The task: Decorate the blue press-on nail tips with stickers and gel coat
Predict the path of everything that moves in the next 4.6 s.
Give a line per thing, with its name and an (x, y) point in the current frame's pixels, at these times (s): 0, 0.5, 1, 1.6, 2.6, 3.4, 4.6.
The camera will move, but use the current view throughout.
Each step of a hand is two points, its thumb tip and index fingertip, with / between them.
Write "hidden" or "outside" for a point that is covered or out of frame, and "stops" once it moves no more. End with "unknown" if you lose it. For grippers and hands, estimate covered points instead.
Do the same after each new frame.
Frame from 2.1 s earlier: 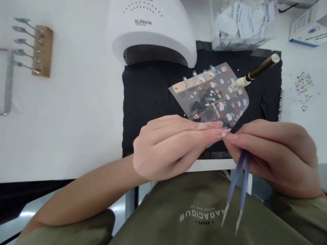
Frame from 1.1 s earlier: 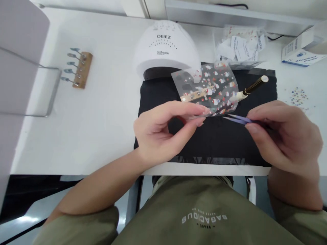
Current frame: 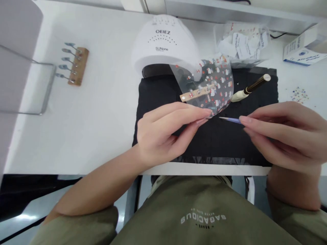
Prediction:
clear nail sticker sheet: (205, 86) (212, 91) (213, 97) (214, 98) (215, 99) (200, 111) (141, 117)
purple tweezers: (236, 120) (237, 129) (237, 124) (232, 124) (232, 126) (252, 105) (246, 109)
small white nail sticker: hidden hidden hidden hidden hidden (232, 92) (226, 97)
left hand: (200, 118)/(215, 119) (202, 123)/(217, 121) (236, 132)/(233, 102) (208, 126)/(221, 123) (209, 128)/(222, 123) (190, 103)/(183, 110) (192, 125)/(188, 108)
right hand: (244, 126)/(238, 127) (242, 128)/(228, 121) (248, 124)/(234, 116) (239, 126)/(234, 125) (241, 126)/(236, 130) (253, 110)/(252, 110) (247, 114)/(245, 114)

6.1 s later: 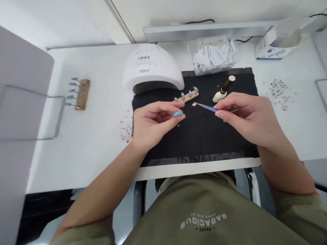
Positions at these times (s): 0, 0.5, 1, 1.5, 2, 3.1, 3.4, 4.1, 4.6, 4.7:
purple tweezers: (211, 109) (209, 112) (206, 114) (202, 116) (201, 118) (200, 121) stops
blue nail tip on metal holder: (177, 114) (171, 111) (183, 116) (185, 118) (185, 117) (184, 118) (184, 120) stops
small white nail sticker: (194, 104) (191, 109) (190, 111) (188, 114) (188, 115) (187, 118) (186, 120) (185, 121) (184, 121) hidden
left hand: (183, 117)/(177, 111) (184, 118)/(175, 112) (189, 119)/(185, 117) (184, 121)/(187, 117) (182, 119)/(187, 116) (182, 121)/(188, 120) (182, 121)/(188, 120) (181, 123)/(188, 121) (184, 126)/(189, 121) (185, 124)/(189, 121)
right hand: (214, 113)/(212, 113) (212, 115)/(210, 116) (211, 118)/(208, 118) (207, 118)/(203, 121) (206, 120)/(203, 122) (206, 123)/(203, 124) (205, 124)/(202, 126) (205, 123)/(201, 127) stops

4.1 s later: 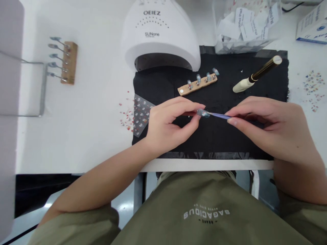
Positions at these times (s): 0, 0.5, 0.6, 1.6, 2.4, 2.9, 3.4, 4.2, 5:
purple tweezers: (224, 116) (224, 117) (224, 117) (223, 112) (220, 110) stops
blue nail tip on metal holder: (203, 113) (203, 113) (202, 113) (202, 111) (211, 120) (209, 126) (207, 128) (209, 126) (208, 125)
small white nail sticker: (204, 113) (204, 113) hidden hidden (212, 120) hidden hidden hidden hidden
left hand: (198, 114)/(208, 113) (204, 119)/(210, 114) (205, 117)/(210, 114) (203, 116)/(207, 107) (205, 121)/(216, 121) (204, 125)/(215, 127) (203, 125)/(215, 127) (203, 125)/(212, 129) (203, 124)/(208, 127)
right hand: (229, 119)/(225, 123) (230, 119)/(223, 122) (230, 120)/(223, 122) (226, 115)/(222, 115) (228, 113)/(220, 116) (216, 127)/(210, 133) (214, 131)/(209, 132) (215, 130)/(208, 129) (214, 127)/(204, 123)

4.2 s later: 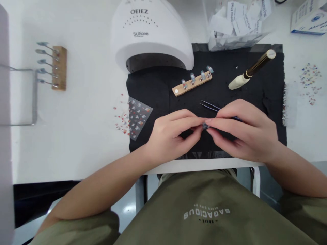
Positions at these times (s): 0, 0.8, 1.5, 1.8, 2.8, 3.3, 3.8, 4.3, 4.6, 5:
blue nail tip on metal holder: (205, 126) (204, 125) (207, 122) (206, 121) (204, 126) (208, 126) (202, 114) stops
small white nail sticker: hidden hidden (207, 122) (207, 121) (208, 124) (209, 126) (202, 114) stops
gold gel brush cap: (260, 64) (260, 64) (260, 64) (260, 64) (260, 64) (260, 64) (260, 64) (260, 65) (263, 66) (269, 63)
left hand: (199, 125)/(208, 128) (199, 124)/(205, 127) (198, 122)/(207, 122) (197, 121)/(206, 120) (197, 124)/(203, 128) (198, 125)/(209, 125) (197, 117)/(205, 116) stops
right hand: (211, 129)/(204, 129) (211, 126)/(200, 123) (219, 121)/(207, 117) (218, 119)/(210, 116) (211, 126)/(200, 123) unknown

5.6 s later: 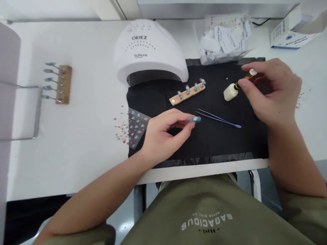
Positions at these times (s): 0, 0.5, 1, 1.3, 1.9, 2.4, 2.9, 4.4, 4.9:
gold gel brush cap: (246, 80) (252, 77) (253, 75) (245, 80) (248, 78) (249, 79) (252, 78) (280, 79) (232, 104)
left hand: (192, 124)/(196, 122) (191, 124)/(196, 122) (192, 125)/(197, 123) (191, 125)/(197, 123) (191, 125)/(197, 124) (191, 125)/(197, 124) (191, 125)/(197, 123) (189, 121)/(193, 119) (187, 118)/(196, 117)
right hand: (242, 81)/(241, 70) (247, 84)/(245, 60) (249, 83)/(251, 56) (244, 85)/(240, 66) (246, 85)/(243, 68) (247, 85)/(244, 69) (247, 84)/(243, 69) (290, 86)/(292, 63) (235, 110)/(234, 96)

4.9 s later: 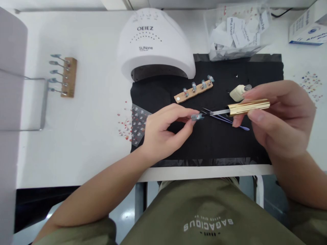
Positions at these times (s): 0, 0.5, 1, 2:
gold gel brush cap: (249, 107) (242, 113) (238, 117) (236, 117)
right hand: (248, 113)/(250, 98) (234, 116)/(238, 103) (227, 124)/(232, 108) (228, 120)/(227, 111)

